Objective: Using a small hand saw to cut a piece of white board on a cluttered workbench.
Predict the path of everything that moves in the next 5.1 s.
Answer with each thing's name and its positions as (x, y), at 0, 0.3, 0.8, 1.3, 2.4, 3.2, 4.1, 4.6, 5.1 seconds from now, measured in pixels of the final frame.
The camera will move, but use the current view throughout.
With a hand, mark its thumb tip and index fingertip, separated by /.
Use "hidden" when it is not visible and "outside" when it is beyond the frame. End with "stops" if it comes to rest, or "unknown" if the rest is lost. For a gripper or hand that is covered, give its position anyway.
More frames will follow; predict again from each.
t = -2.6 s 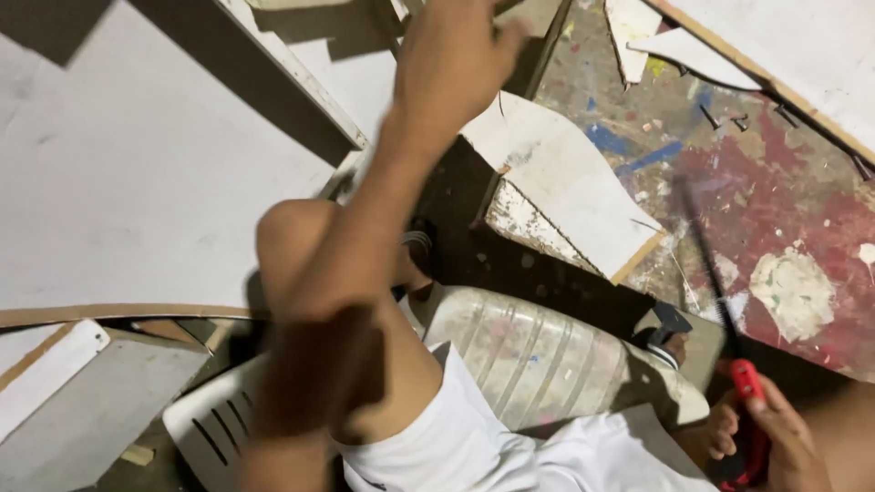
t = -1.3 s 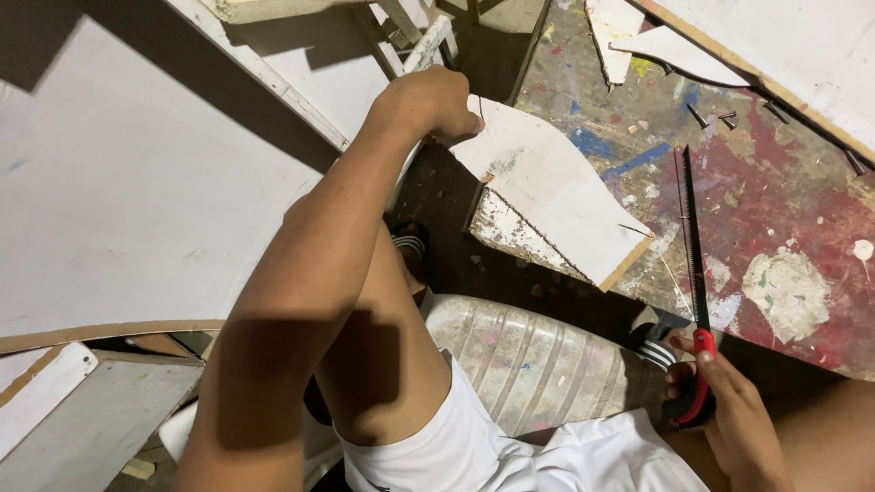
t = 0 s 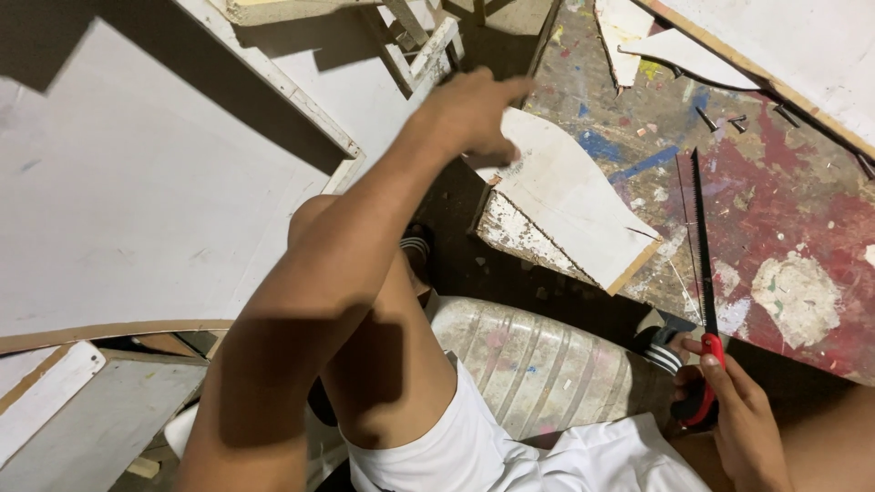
curved white board piece: (563, 194) (570, 198) (569, 200) (565, 198) (569, 202) (575, 209) (577, 214) (570, 173) (553, 185)
hand saw with red and black handle: (710, 312) (710, 308) (710, 308) (713, 310) (714, 316) (706, 321) (755, 376) (837, 392) (800, 359)
left hand: (517, 167)/(536, 85) (509, 167)/(526, 107) (507, 165)/(530, 108) (500, 98)/(486, 71) (507, 128)/(475, 134) (514, 134)/(487, 137) (506, 140)/(486, 151) (517, 82)/(491, 50) (498, 110)/(466, 79)
right hand: (707, 356)/(686, 345) (708, 353)/(683, 343) (703, 353)/(682, 342) (710, 351)/(678, 340) (703, 355)/(679, 342) (689, 360)/(698, 352) (813, 459)/(758, 382) outside/(851, 381) (742, 440)/(762, 375)

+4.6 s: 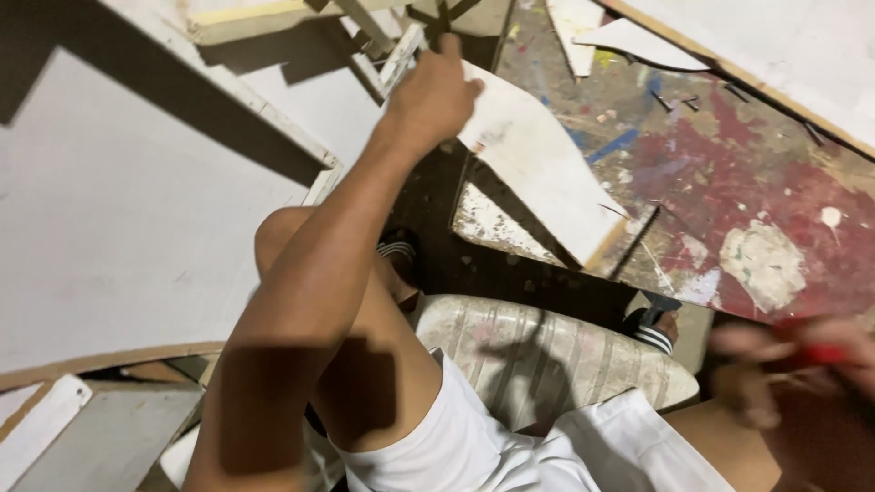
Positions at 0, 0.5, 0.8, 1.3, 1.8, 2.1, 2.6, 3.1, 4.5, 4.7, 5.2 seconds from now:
curved white board piece: (539, 164) (524, 177) (527, 198) (524, 210) (518, 212) (521, 210) (525, 196) (512, 192) (531, 195) (528, 194) (550, 221)
hand saw with red and black handle: (800, 348) (758, 318) (755, 325) (677, 313) (609, 325) (589, 325) (671, 304) (591, 278) (767, 296) (761, 339) (722, 354)
left hand: (480, 80)/(452, 52) (465, 108)/(432, 81) (464, 141)/(418, 145) (464, 157)/(417, 173) (459, 157)/(427, 139) (448, 140)/(438, 146) (475, 111)/(441, 87) (467, 117)/(427, 115) (518, 137)/(458, 78) (519, 137)/(460, 77) (521, 160)/(478, 113)
right hand: (857, 362)/(810, 336) (713, 400)/(725, 337) (700, 386)/(681, 351) (650, 392)/(671, 303) (570, 398)/(588, 317) (537, 401)/(571, 325) (656, 323)/(676, 299) (583, 304)/(587, 272) (823, 293)/(763, 276) (816, 347)/(768, 339) (755, 389)/(704, 388)

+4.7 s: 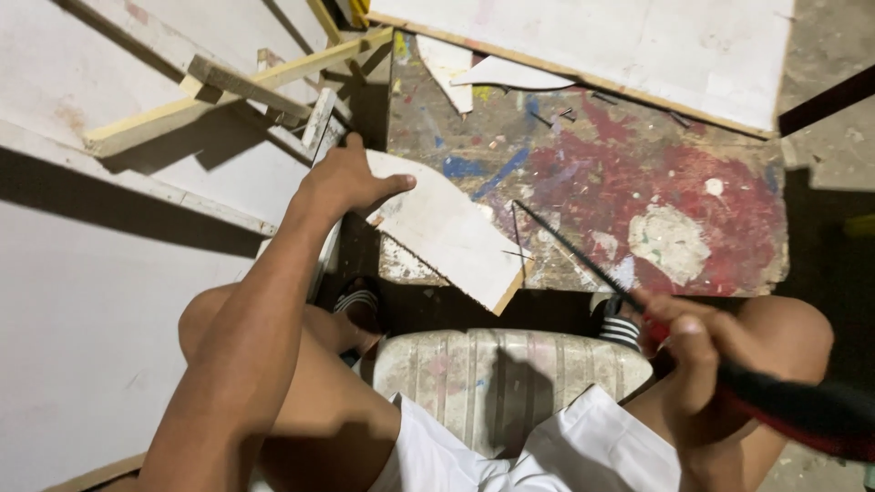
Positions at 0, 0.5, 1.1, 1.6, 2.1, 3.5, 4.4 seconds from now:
curved white board piece: (437, 230) (460, 250) (460, 240) (457, 237) (454, 236) (438, 237) (412, 239)
hand saw with red and black handle: (649, 321) (611, 345) (582, 348) (602, 352) (505, 339) (461, 307) (424, 288)
left hand: (414, 181)/(354, 138) (422, 201)/(376, 166) (406, 187)/(375, 155) (404, 186)/(375, 164) (381, 198)/(355, 172) (353, 184)/(343, 197) (337, 177)/(334, 188)
right hand: (690, 319)/(656, 320) (641, 372)/(607, 380) (588, 387)/(593, 338) (602, 421)/(595, 377) (501, 376)/(505, 357) (491, 352)/(472, 308) (443, 325)/(432, 275)

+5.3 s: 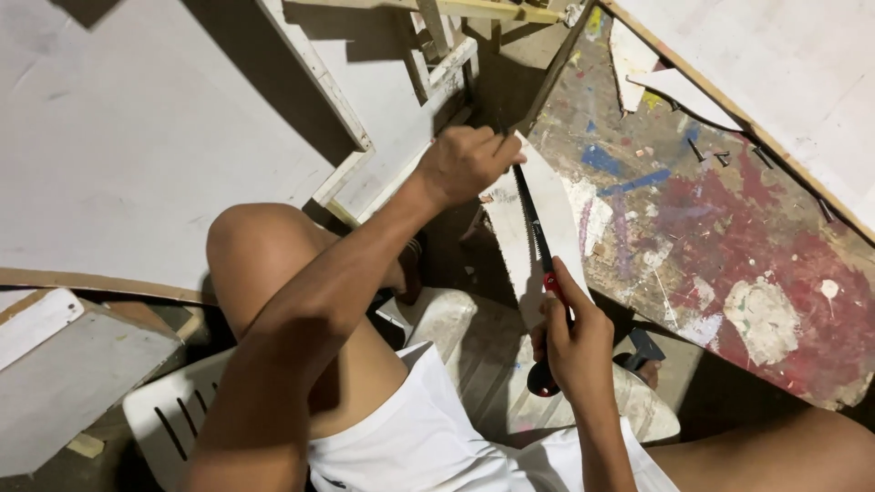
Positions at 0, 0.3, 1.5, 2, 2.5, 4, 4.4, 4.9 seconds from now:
curved white board piece: (537, 230) (539, 227) (545, 209) (557, 190) (555, 176) (560, 157) (562, 160) (534, 206)
hand saw with red and black handle: (545, 262) (547, 260) (546, 239) (540, 211) (523, 164) (654, 304) (611, 326) (586, 323)
left hand: (525, 154)/(507, 148) (496, 160)/(497, 158) (486, 134)/(487, 152) (487, 110)/(488, 147) (504, 112)/(503, 140) (481, 151)/(480, 168) (490, 117)/(483, 129) (491, 126)/(492, 115)
right hand: (554, 297)/(554, 256) (554, 296)/(553, 262) (552, 280)/(551, 229) (549, 258)/(544, 206) (544, 206)/(520, 184) (650, 355)/(669, 310) (608, 374)/(621, 328) (587, 373)/(591, 327)

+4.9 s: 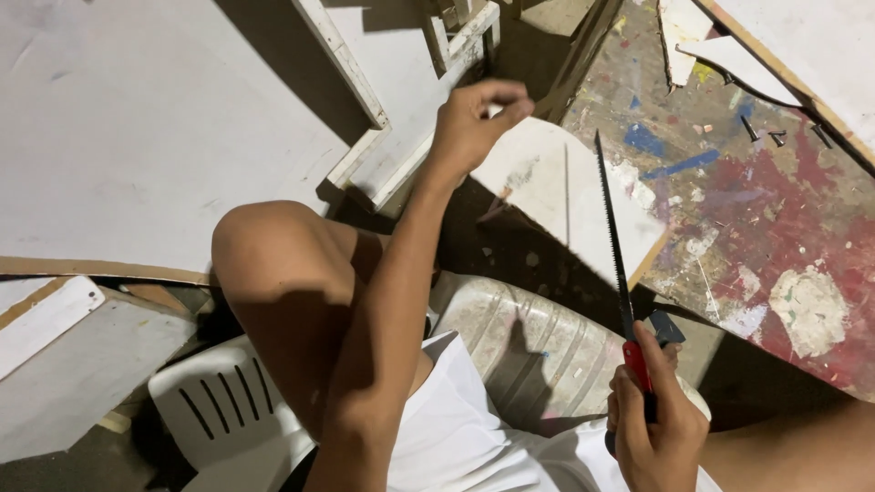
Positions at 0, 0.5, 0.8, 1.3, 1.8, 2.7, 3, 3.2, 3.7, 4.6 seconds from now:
curved white board piece: (571, 194) (586, 186) (588, 182) (587, 177) (599, 177) (602, 176) (599, 173) stops
hand saw with red and black handle: (628, 321) (603, 282) (595, 265) (591, 197) (558, 157) (570, 166) (565, 166) (562, 167) (571, 167) (593, 221)
left hand: (529, 107)/(528, 94) (530, 110)/(518, 125) (524, 106)/(524, 126) (530, 107)/(531, 125) (521, 101)/(525, 117) (522, 100)/(532, 117) (529, 98)/(531, 118) (534, 83)/(534, 131) (542, 89)/(535, 117) (544, 91)/(544, 115)
right hand: (628, 374)/(632, 326) (607, 326)/(609, 269) (600, 302)/(602, 248) (600, 243)/(593, 191) (553, 205)/(564, 151) (569, 200)/(575, 157) (563, 200)/(568, 156) (562, 199)/(566, 154) (570, 197)/(572, 148) (595, 260)/(598, 208)

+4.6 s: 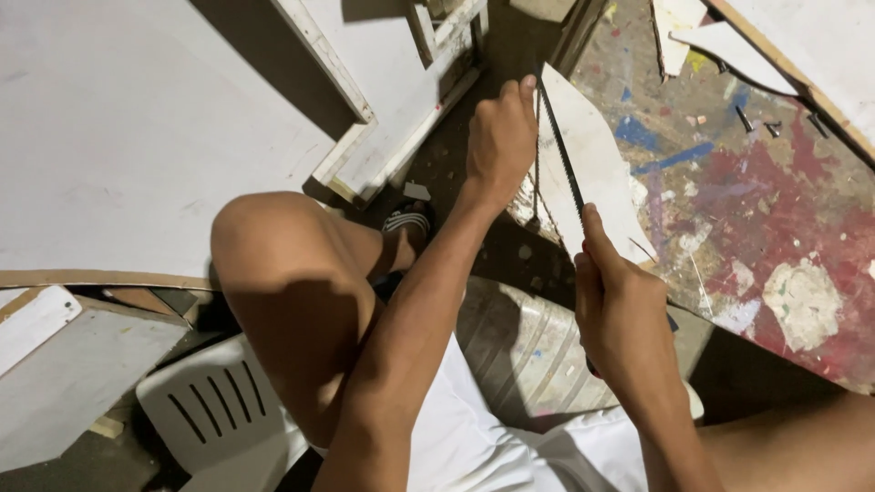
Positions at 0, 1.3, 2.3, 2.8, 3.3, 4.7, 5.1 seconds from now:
curved white board piece: (588, 167) (605, 169) (613, 175) (574, 168) (561, 169) (568, 168) (576, 150)
hand saw with red and black handle: (584, 221) (557, 137) (621, 155) (642, 267) (630, 333) (570, 204) (550, 149)
left hand: (532, 84)/(533, 108) (541, 96)/(529, 115) (551, 72)/(555, 120) (531, 104)/(508, 83) (513, 130)/(467, 122) (523, 126)/(487, 116) (525, 115)/(488, 112)
right hand: (586, 262)/(589, 207) (560, 185)/(559, 125) (607, 186)/(639, 135) (650, 319)/(684, 254) (624, 395)/(638, 337) (575, 250)/(568, 205) (557, 183)/(553, 134)

